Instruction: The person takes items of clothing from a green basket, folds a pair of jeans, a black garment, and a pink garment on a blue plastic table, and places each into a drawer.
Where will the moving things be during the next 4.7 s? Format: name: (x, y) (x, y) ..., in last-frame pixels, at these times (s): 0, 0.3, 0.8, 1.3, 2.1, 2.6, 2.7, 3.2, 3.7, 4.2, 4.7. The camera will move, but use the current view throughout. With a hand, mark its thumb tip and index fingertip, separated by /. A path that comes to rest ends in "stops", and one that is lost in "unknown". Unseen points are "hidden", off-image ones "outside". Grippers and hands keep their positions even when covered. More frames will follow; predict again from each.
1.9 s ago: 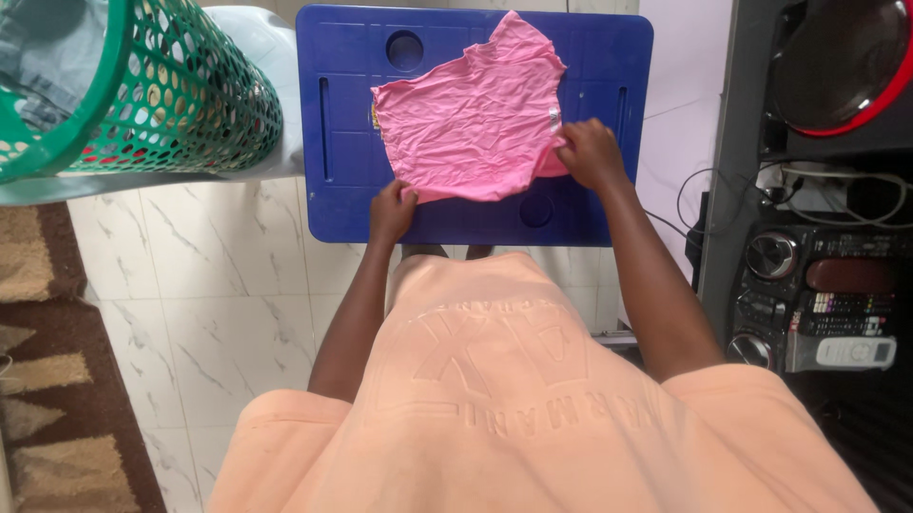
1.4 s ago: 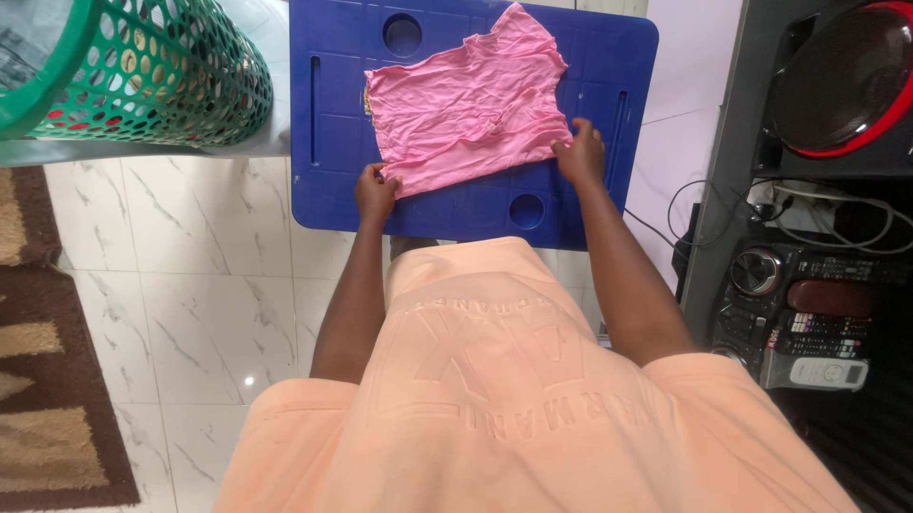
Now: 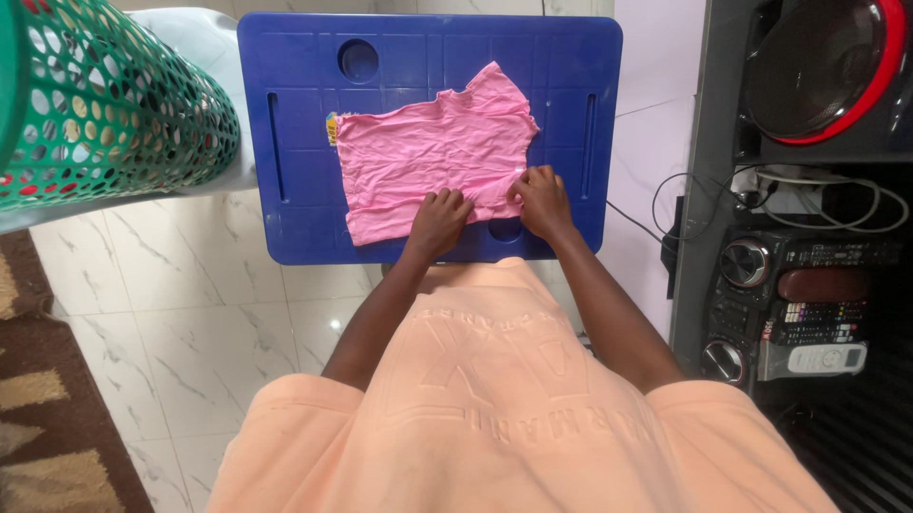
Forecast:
small pink shirt: (435, 161) (439, 164) (437, 164) (438, 186) (437, 187) (438, 192) (437, 191) (441, 186) (442, 191) (441, 193) (436, 198)
left hand: (464, 223)/(468, 206) (403, 158)/(389, 131) (360, 128)/(362, 125) (363, 190)/(368, 187) (457, 191)/(452, 172) (454, 167)/(439, 163) (439, 166)/(422, 162) (352, 171)/(344, 179) (350, 187)/(338, 189) (376, 224)/(372, 216) (366, 228)/(345, 216)
right hand: (524, 199)/(512, 197) (526, 140)/(518, 118) (488, 85)/(481, 81) (515, 159)/(508, 153) (512, 161)/(515, 148) (508, 144)/(514, 133) (511, 146)/(517, 132) (432, 187)/(424, 167) (378, 208)/(381, 189) (494, 211)/(502, 194) (508, 199)/(512, 185)

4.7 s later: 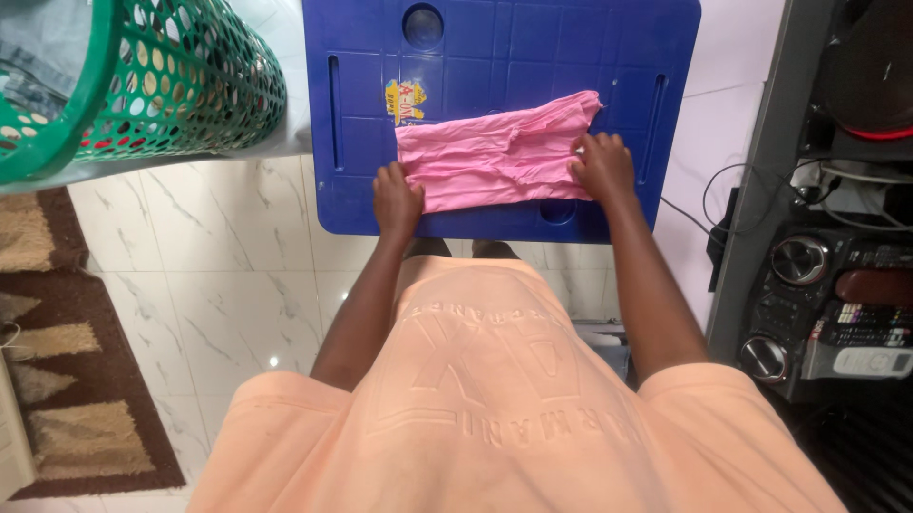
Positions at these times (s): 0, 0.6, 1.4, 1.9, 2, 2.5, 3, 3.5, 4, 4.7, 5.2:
small pink shirt: (496, 158) (504, 151) (507, 159) (504, 159) (503, 158) (506, 157) (504, 157) (504, 159) (501, 157) (527, 155) (519, 150)
left hand: (421, 187)/(402, 172) (426, 170)/(411, 152) (422, 167)/(426, 161) (420, 153)/(425, 131) (431, 169)/(433, 145) (494, 191)/(504, 182) (510, 191)/(524, 155) (428, 161)/(399, 140) (403, 149)/(391, 144) (486, 137)/(484, 103) (461, 123)/(461, 116)
right hand: (571, 163)/(577, 149) (473, 164)/(470, 139) (568, 143)/(560, 139) (558, 164)/(547, 156) (555, 182)/(551, 159) (576, 182)/(568, 157) (600, 148)/(602, 145) (535, 167)/(540, 149) (387, 206)/(410, 177) (506, 184)/(515, 171) (498, 192)/(507, 170)

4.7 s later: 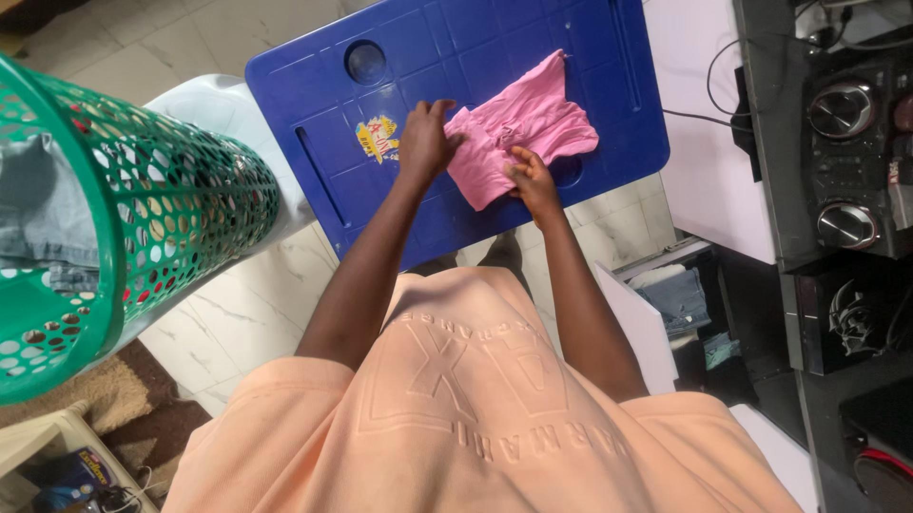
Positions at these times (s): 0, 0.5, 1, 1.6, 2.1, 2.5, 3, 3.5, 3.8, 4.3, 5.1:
small pink shirt: (516, 135) (509, 132) (515, 136) (511, 138) (503, 157) (510, 151) (508, 148) (502, 166) (507, 192) (556, 286) (761, 341)
left hand: (468, 138)/(453, 106) (442, 131)/(440, 125) (455, 170)/(463, 139) (437, 166)/(453, 149) (487, 133)/(484, 133) (487, 120)/(476, 115) (493, 113)/(473, 93) (482, 122)/(465, 140) (487, 172)/(478, 167) (540, 243)/(533, 236) (760, 305)/(747, 295)
right hand: (508, 170)/(513, 154) (504, 181)/(505, 157) (448, 221)/(474, 174) (472, 207)/(477, 180) (539, 184)/(534, 169) (528, 173)/(551, 156) (524, 160)/(554, 161) (530, 167)/(536, 159) (543, 187)/(542, 171) (586, 271)/(593, 256) (792, 352)/(798, 340)

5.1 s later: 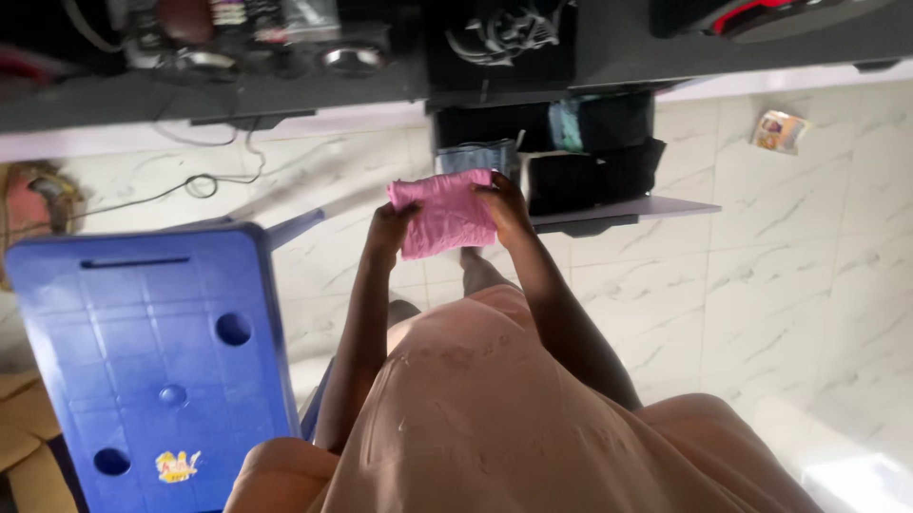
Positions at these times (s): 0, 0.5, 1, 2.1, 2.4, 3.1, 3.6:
small pink shirt: (445, 214) (523, 166) (528, 159) (498, 139) (503, 137) (599, 64) (599, 64)
left hand: (418, 204)/(419, 207) (501, 161)/(500, 165) (502, 154)/(496, 162) (512, 160)/(492, 134) (513, 155)/(492, 137) (434, 142)/(405, 127) (365, 255)/(328, 251)
right hand: (474, 189)/(474, 178) (546, 144)/(554, 142) (540, 133)/(548, 122) (512, 164)/(497, 131) (516, 157)/(515, 130) (518, 128)/(530, 89) (424, 142)/(412, 90)

